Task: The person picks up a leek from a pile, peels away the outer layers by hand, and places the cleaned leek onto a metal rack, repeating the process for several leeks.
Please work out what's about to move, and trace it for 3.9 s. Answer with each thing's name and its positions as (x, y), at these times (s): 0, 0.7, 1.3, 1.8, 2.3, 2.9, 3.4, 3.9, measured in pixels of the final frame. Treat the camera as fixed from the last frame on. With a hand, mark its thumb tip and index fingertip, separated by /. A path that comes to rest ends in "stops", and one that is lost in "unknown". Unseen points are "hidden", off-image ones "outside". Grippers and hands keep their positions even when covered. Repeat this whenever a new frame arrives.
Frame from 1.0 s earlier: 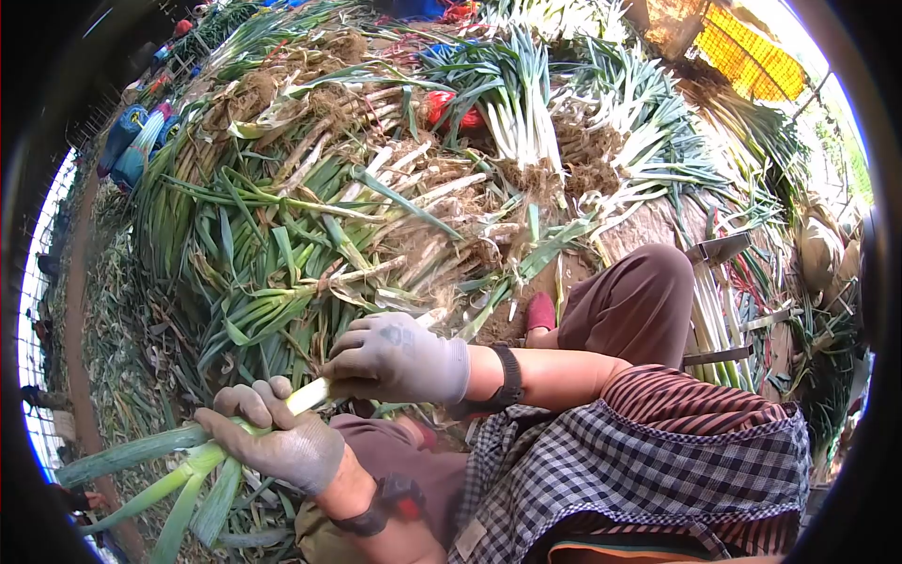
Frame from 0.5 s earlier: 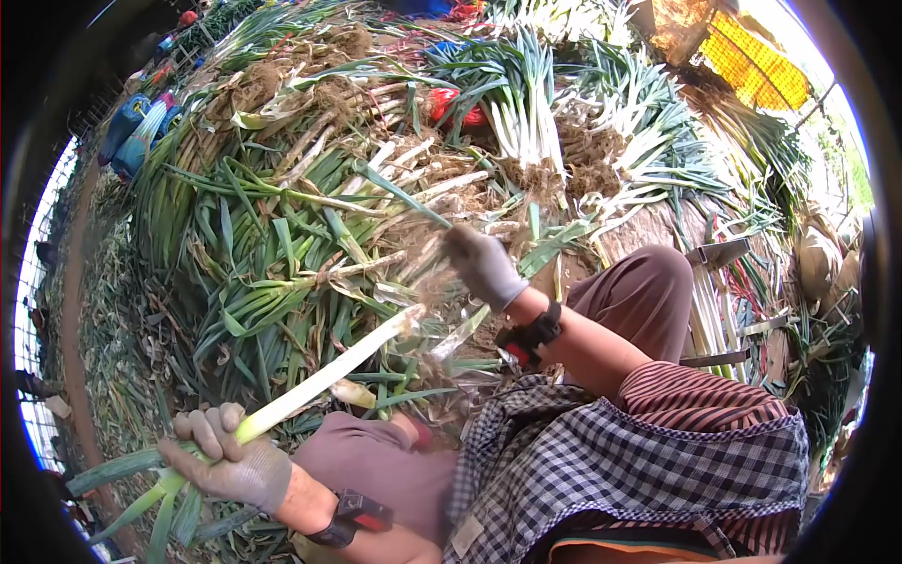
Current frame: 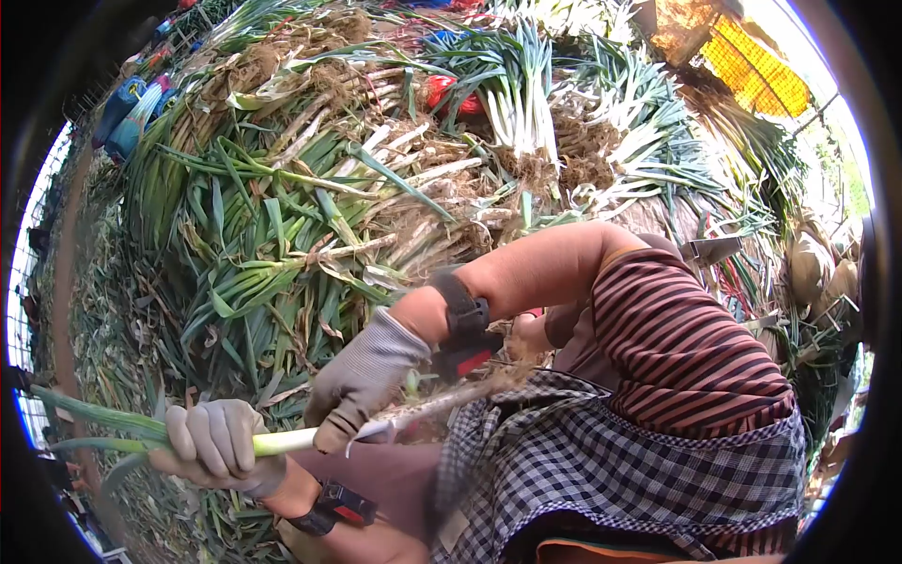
leek with long white stalk: (279, 443) (259, 506) (292, 521) (300, 507) (309, 493) (292, 496) (681, 68) (649, 130)
left hand: (152, 448)/(190, 454) outside outside unknown
right hand: (328, 450)/(344, 445) (496, 367)/(500, 351) (390, 391)/(387, 385) unknown

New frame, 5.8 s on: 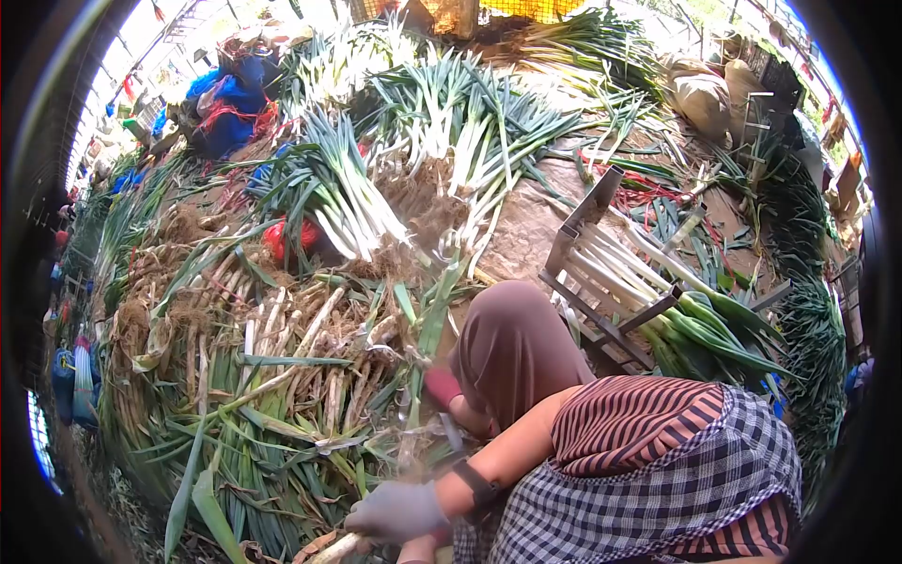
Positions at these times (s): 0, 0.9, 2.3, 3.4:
leek with broad green leaves: (338, 548) outside outside outside
left hand: outside outside/(272, 562) outside outside
right hand: (368, 545)/(361, 527) (378, 560)/(374, 550) outside/(377, 559) (379, 538)/(370, 530)

